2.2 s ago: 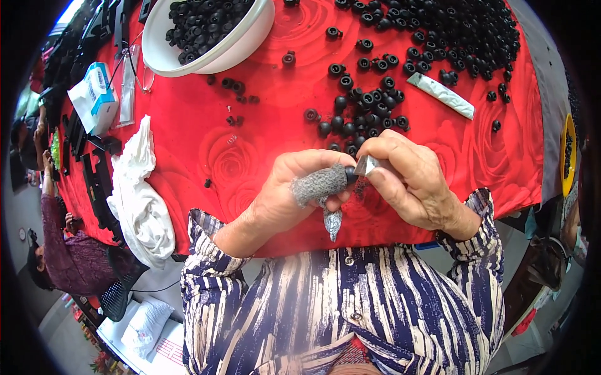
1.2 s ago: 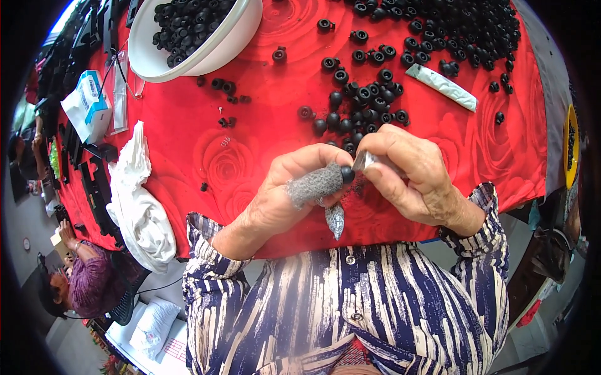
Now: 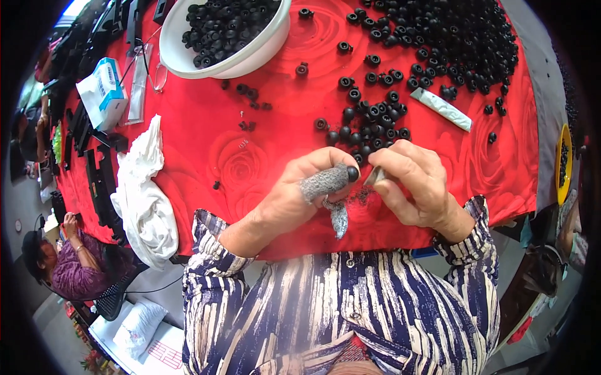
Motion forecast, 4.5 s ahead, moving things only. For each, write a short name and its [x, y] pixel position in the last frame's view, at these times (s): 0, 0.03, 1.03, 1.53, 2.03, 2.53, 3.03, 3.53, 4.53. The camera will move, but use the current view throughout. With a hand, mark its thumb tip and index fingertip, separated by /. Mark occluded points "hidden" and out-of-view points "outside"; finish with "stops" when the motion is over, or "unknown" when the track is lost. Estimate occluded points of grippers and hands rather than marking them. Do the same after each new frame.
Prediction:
small metal trimming blade: [375, 175] [373, 174] [368, 196] [378, 218] [382, 217] [371, 210] [389, 198] [388, 191] [402, 191]
foil-wrapped pointed tool: [339, 219] [339, 219] [341, 216] [343, 230] [252, 127] [289, 162] [318, 191] [341, 209] [345, 224]
round black plastic cap: [352, 173] [353, 174] [354, 169] [361, 183] hidden hidden hidden hidden hidden
round black plastic cap: [321, 124] [321, 124] [321, 124] [321, 124] [321, 124] [321, 124] [343, 146] [366, 171] [369, 180]
left hand: [343, 171]/[358, 170] [344, 171]/[358, 170] [343, 167]/[355, 167] [346, 180]/[366, 177] [232, 75]/[229, 61] [304, 117]/[312, 100] [337, 153]/[340, 135] [345, 164]/[358, 160] [352, 181]/[367, 178]
right hand: [377, 183]/[380, 162] [375, 180]/[378, 159] [366, 205]/[366, 182] [368, 193]/[364, 175] [364, 189]/[374, 189] [368, 190]/[368, 180] [366, 183]/[375, 164] [364, 182]/[368, 163] [365, 199]/[364, 170]

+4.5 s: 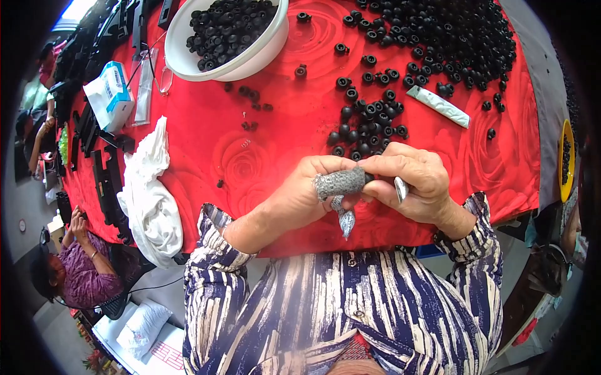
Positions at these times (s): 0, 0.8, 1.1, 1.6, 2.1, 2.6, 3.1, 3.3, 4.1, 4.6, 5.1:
small metal trimming blade: [401, 188] [389, 165] [373, 164] [372, 165] [371, 164] [369, 171] [371, 162] [371, 163] [373, 195] [386, 215] [369, 160]
round black plastic cap: [368, 178] [363, 173] [365, 173] [364, 174] [364, 172] [359, 169] [361, 168] [363, 169] [364, 175] [362, 172] [362, 171]
left hand: [352, 180]/[367, 177] [350, 172]/[364, 166] [348, 173]/[365, 166] [347, 171]/[365, 166] [343, 171]/[363, 161] [342, 169]/[361, 163] [345, 168]/[362, 159] [345, 169]/[363, 160] [348, 169]/[367, 172] [348, 167]/[365, 170] [343, 167]/[362, 168]
right hand: [365, 197]/[363, 168] [382, 182]/[378, 155] [380, 173]/[370, 157] [379, 175]/[372, 158] [378, 173]/[372, 159] [375, 178]/[369, 161] [376, 169]/[372, 153] [378, 170]/[372, 154] [366, 192]/[364, 164] [374, 189]/[373, 175] [378, 167]/[371, 151]

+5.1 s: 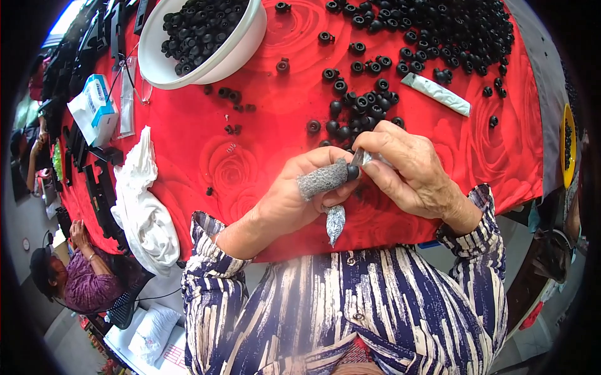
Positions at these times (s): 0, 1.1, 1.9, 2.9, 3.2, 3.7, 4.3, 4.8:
small metal trimming blade: [362, 157] [364, 170] [385, 219] [366, 189] [365, 189] [378, 194] [389, 224] [388, 222]
foil-wrapped pointed tool: [335, 224] [337, 228] [318, 216] hidden hidden [320, 218] [333, 232] [335, 228]
round black plastic cap: [352, 172] [358, 179] [338, 158] hidden hidden hidden hidden hidden
round black plastic cap: [314, 127] [314, 127] hidden hidden [315, 128] [351, 181] [356, 188] [354, 182]
left hand: [333, 167]/[354, 166] [343, 169]/[357, 178] [318, 157]/[322, 144] [308, 131]/[303, 119] [304, 133]/[307, 119] [332, 174]/[345, 161] [338, 185]/[354, 177] [339, 181]/[355, 172]
right hand: [372, 164]/[362, 147] [374, 175]/[364, 160] [363, 186]/[371, 181] [359, 165]/[360, 157] [358, 165]/[360, 157] [354, 185]/[346, 161] [358, 196]/[359, 177] [359, 196]/[364, 177]

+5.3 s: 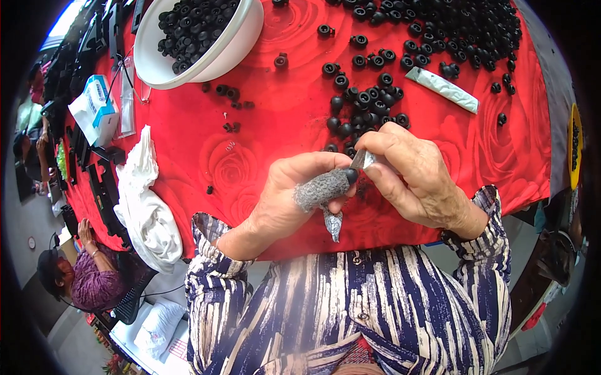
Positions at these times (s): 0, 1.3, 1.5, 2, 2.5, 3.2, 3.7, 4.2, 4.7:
small metal trimming blade: [362, 159] [360, 165] [360, 165] [361, 197] [357, 165] [375, 211] [375, 199] [378, 181] [381, 173]
foil-wrapped pointed tool: [333, 224] [333, 224] [333, 224] [326, 217] [332, 221] [334, 227] [199, 105] [266, 161] [325, 210]
round black plastic cap: [351, 175] [351, 179] [351, 179] [342, 166] [350, 171] [352, 174] [170, 44] hidden hidden
round black plastic cap: [332, 148] [332, 148] [332, 148] [332, 148] [332, 148] [332, 148] [332, 148] [326, 147] [352, 163]
left hand: [332, 178]/[349, 160] [333, 183]/[348, 163] [333, 180]/[350, 163] [326, 169]/[343, 157] [330, 172]/[349, 161] [337, 172]/[356, 167] [168, 60]/[167, 42] [316, 149]/[322, 135] [327, 157]/[349, 149]
right hand: [373, 168]/[365, 146] [369, 172]/[363, 154] [369, 172]/[363, 155] [369, 194]/[364, 171] [366, 169]/[358, 149] [359, 186]/[356, 167] [359, 174]/[370, 169] [362, 157]/[372, 152] [361, 168]/[355, 146]

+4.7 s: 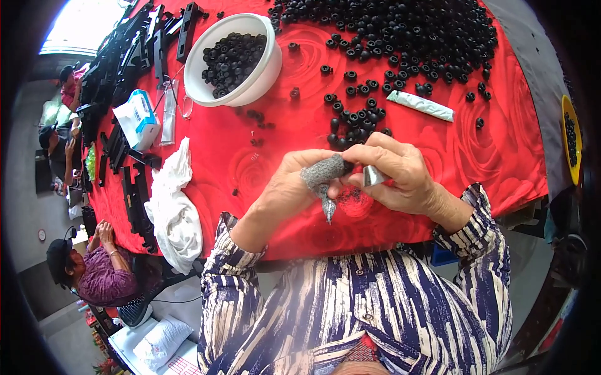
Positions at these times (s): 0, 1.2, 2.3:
small metal trimming blade: [372, 175] [383, 214] [366, 164]
foil-wrapped pointed tool: [329, 208] [331, 227] [338, 215]
round black plastic cap: [347, 166] [358, 192] [351, 178]
left hand: [330, 164]/[348, 160] [343, 188]/[356, 185] [337, 180]/[352, 169]
right hand: [357, 174]/[349, 153] [359, 200]/[352, 176] [371, 182]/[364, 154]

